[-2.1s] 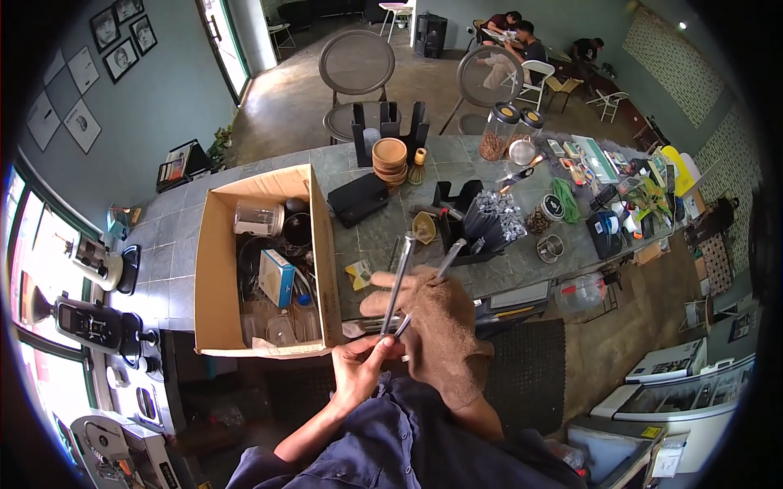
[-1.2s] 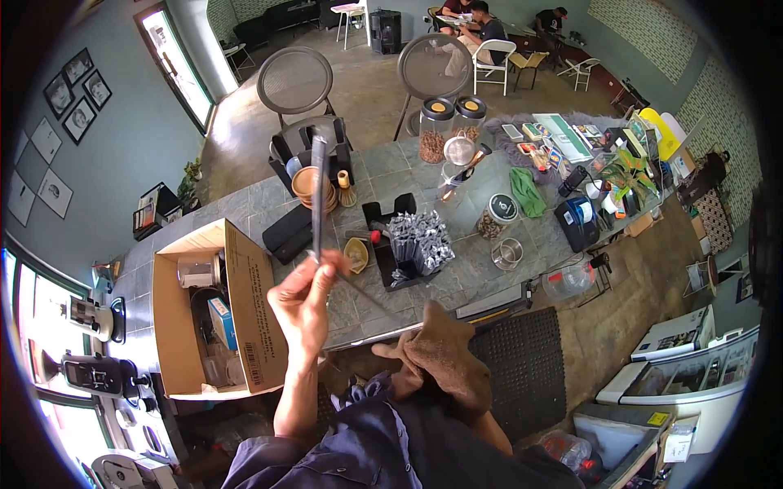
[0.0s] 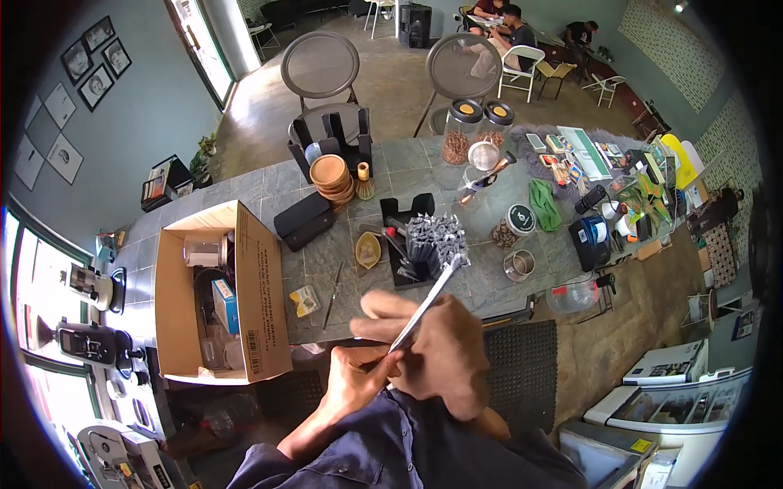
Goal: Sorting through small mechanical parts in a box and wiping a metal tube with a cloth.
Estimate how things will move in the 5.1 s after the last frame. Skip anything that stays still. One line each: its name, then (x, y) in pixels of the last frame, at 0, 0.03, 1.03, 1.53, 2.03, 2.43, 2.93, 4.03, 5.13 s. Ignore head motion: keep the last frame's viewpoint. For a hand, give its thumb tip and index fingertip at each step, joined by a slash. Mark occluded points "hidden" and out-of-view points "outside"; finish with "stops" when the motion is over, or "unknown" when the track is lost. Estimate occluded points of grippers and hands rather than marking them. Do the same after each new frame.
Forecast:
brown cloth: (440, 352) (440, 352) (375, 377) (375, 394) (455, 390) (471, 375) (447, 363) (365, 417) (348, 404)
wrapped black straw: (423, 307) (418, 310) (346, 337) (325, 359) (367, 273) (418, 253) hidden hidden hidden
small blue and white carton: (225, 306) (225, 306) (225, 306) (225, 306) (225, 306) (225, 306) (225, 306) (243, 294) (225, 313)
left hand: (396, 352)/(399, 351) (393, 356)/(396, 355) (324, 388)/(331, 385) (311, 366)/(308, 358) (347, 259)/(351, 257) (408, 251)/(402, 235) (318, 318)/(312, 301) (222, 304)/(221, 304) (201, 350)/(204, 357)
right hand: (403, 347)/(404, 329) (400, 347)/(401, 330) (323, 397)/(317, 367) (339, 392)/(333, 370) (417, 363)/(408, 360) (453, 339)/(434, 335) (396, 361)/(392, 343) (333, 421)/(309, 388) (308, 411)/(289, 378)

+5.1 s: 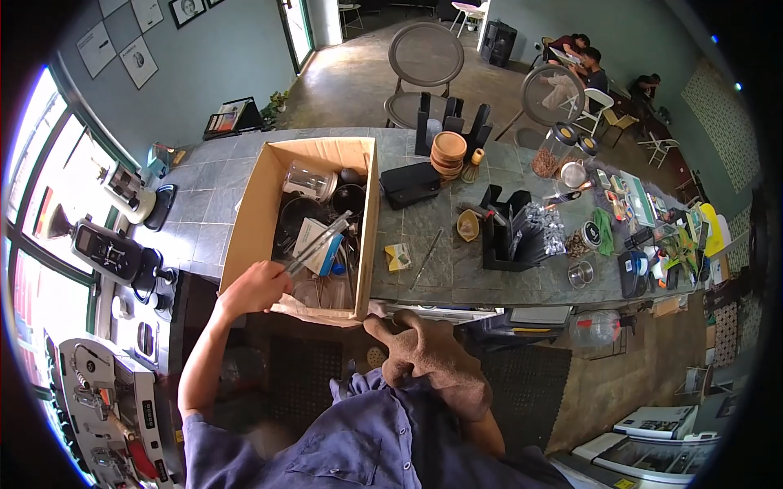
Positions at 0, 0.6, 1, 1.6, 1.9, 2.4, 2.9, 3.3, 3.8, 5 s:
brown cloth: (437, 361) (434, 355) (444, 366) (433, 359) (441, 359) (487, 324) (458, 362) (482, 356) (530, 346) (555, 322)
wrapped black straw: (316, 246) (398, 261) (447, 284) (444, 282) (451, 294) (440, 315) (450, 309) (453, 294) (526, 241) hidden
left hand: (284, 276)/(280, 286) (362, 317)/(364, 318) (407, 343)/(406, 339) (403, 333)/(405, 334) (409, 343)/(411, 344) (400, 359)/(401, 361) (418, 343)/(409, 329) (457, 290)/(456, 290) (520, 244)/(521, 237) (547, 280)/(540, 255)
right hand: (388, 364)/(380, 325) (386, 356)/(401, 342) (399, 333)/(413, 320) (399, 342)/(409, 306) (408, 335)/(420, 307) (464, 293)/(463, 285) (419, 341)/(427, 326) (446, 345)/(447, 333) (507, 328)/(512, 328) (527, 317)/(525, 306)

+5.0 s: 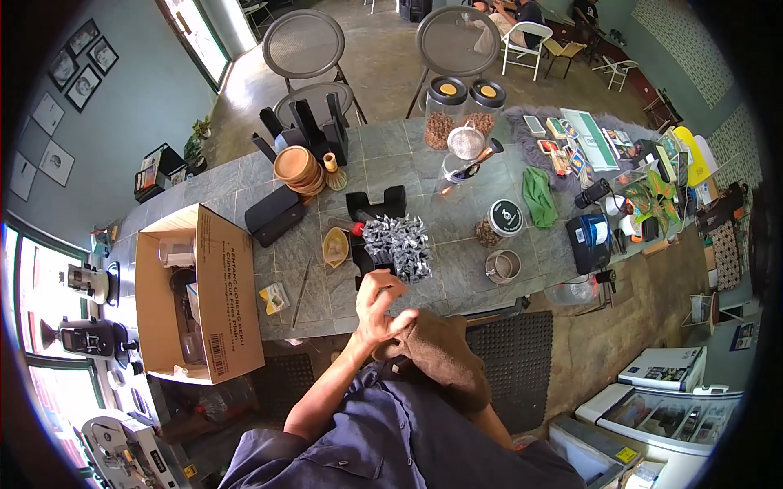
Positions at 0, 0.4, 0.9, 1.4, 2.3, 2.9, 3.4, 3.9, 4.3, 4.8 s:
brown cloth: (443, 355) (443, 355) (434, 360) (427, 369) (416, 375) (385, 396) (255, 410) (263, 425) (251, 416) (221, 421)
wrapped black straw: hidden hidden hidden hidden hidden hidden hidden (223, 331) (195, 340) (214, 373)
left hand: (419, 308)/(400, 281) (419, 288)/(386, 256) (411, 297)/(355, 268) (393, 278)/(387, 288) (373, 279)/(388, 271) (339, 361)/(350, 339) (213, 312)/(213, 307) (219, 345)/(211, 349) (191, 379)/(196, 378) (224, 405)/(226, 405)
right hand: (401, 354)/(397, 343) (403, 357)/(402, 341) (397, 364)/(393, 354) (394, 365)/(386, 357) (379, 372)/(362, 362) (346, 375)/(332, 369) (212, 367)/(204, 363) (246, 408)/(243, 398) (229, 394)/(230, 380) (202, 405)/(187, 389)

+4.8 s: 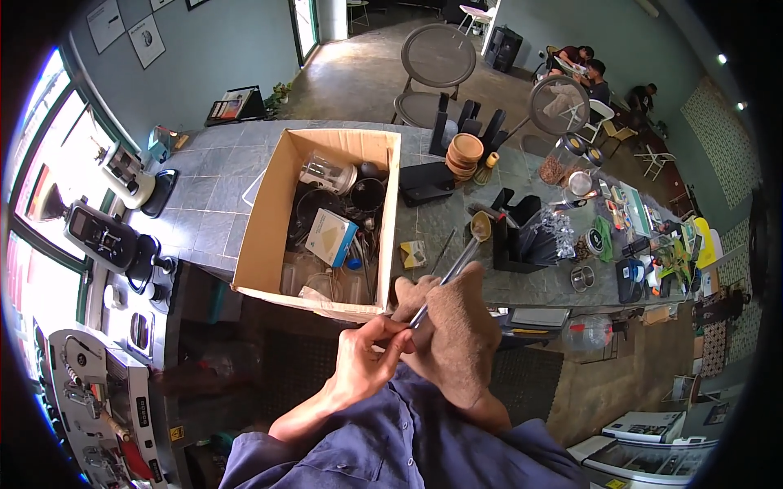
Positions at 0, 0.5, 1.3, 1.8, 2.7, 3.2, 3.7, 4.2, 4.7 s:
brown cloth: (456, 336) (481, 303) (522, 332) (562, 334) (531, 314) (491, 325) (466, 345) (455, 339) (459, 345)
wrapped black straw: (443, 284) (438, 288) (471, 293) (544, 241) hidden hidden hidden hidden hidden
wrapped black straw: hidden hidden hidden hidden hidden hidden (362, 228) (455, 294) (459, 283)
left hand: (406, 334)/(405, 335) (409, 338)/(407, 339) (471, 296)/(470, 293) (535, 242)/(535, 239) (389, 215)/(389, 206) (363, 277)/(353, 275) (364, 261)/(350, 258) (430, 332)/(429, 322) (426, 331)/(425, 332)
right hand: (404, 325)/(411, 295) (407, 300)/(411, 268) (484, 326)/(489, 297) (544, 310)/(544, 301) (507, 315)/(500, 301) (443, 301)/(440, 284) (429, 348)/(432, 331) (406, 325)/(415, 309) (408, 325)/(421, 311)

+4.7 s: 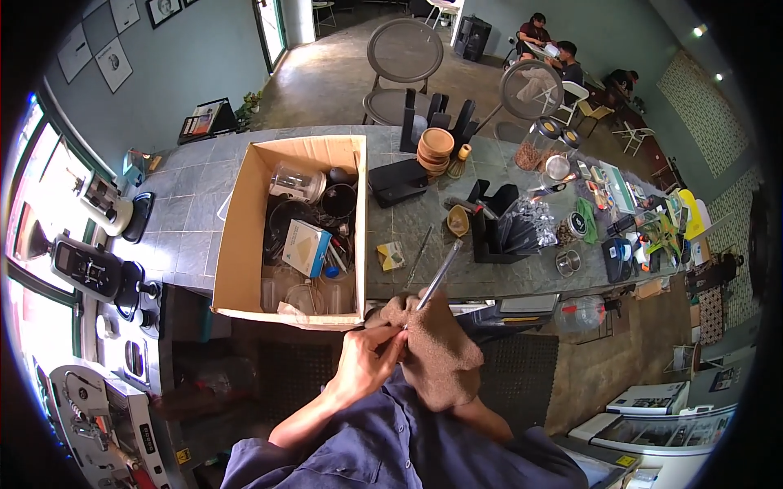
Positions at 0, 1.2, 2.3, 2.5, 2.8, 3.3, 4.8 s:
brown cloth: (438, 347) (460, 347) (546, 326) (548, 318) (543, 316) (495, 311) (449, 348)
wrapped black straw: (433, 285) (426, 324) (527, 234) (519, 228) hidden hidden hidden
left hand: (404, 335)/(404, 336) (427, 324)/(418, 311) (526, 240)/(529, 230) (516, 240)/(517, 224) (512, 250)/(509, 220) (334, 221)/(329, 211) (277, 256)/(274, 249)
right hand: (384, 333)/(396, 317) (412, 335)/(424, 316) (526, 306)/(526, 306) (524, 316)/(527, 305) (527, 314)/(527, 302) (488, 320)/(479, 304) (413, 354)/(404, 328)

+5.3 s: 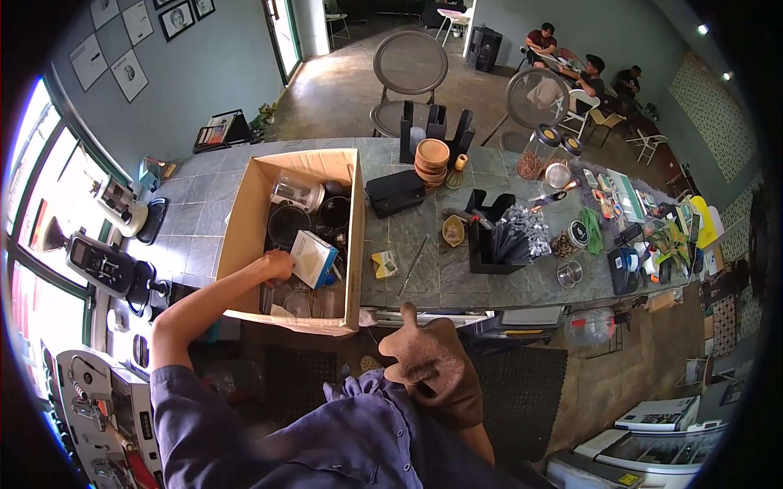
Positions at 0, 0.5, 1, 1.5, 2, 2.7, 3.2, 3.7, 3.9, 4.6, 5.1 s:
brown cloth: (434, 363) (430, 362) (419, 361) (428, 358) (420, 337) (461, 317) (505, 286) (514, 300) (497, 316) (529, 343) (529, 333)
wrapped black straw: hidden (267, 263) (330, 256) (325, 236) (428, 261) (452, 271) (468, 287) (491, 279) (465, 279) (509, 222) (501, 250)
thin wrapped black straw: hidden hidden (329, 256) (309, 272) (309, 280) (309, 280) (309, 280) (309, 280) (309, 280) hidden hidden
left hand: (284, 272)/(282, 273) (247, 290)/(242, 301) (314, 286)/(300, 298) (304, 271)/(296, 281) (389, 307)/(386, 314) (423, 318)/(418, 325) (439, 327)/(434, 333) (464, 315)/(453, 302) (469, 287)/(461, 274) (491, 193)/(491, 193) (500, 255)/(500, 244)
right hand: (388, 358)/(384, 330) (387, 365)/(384, 337) (391, 363)/(391, 335) (399, 340)/(390, 306) (382, 329)/(382, 288) (421, 317)/(425, 296) (473, 279)/(482, 281) (473, 288)/(471, 287) (466, 308)/(466, 297) (496, 312)/(505, 329) (486, 322)/(498, 311)

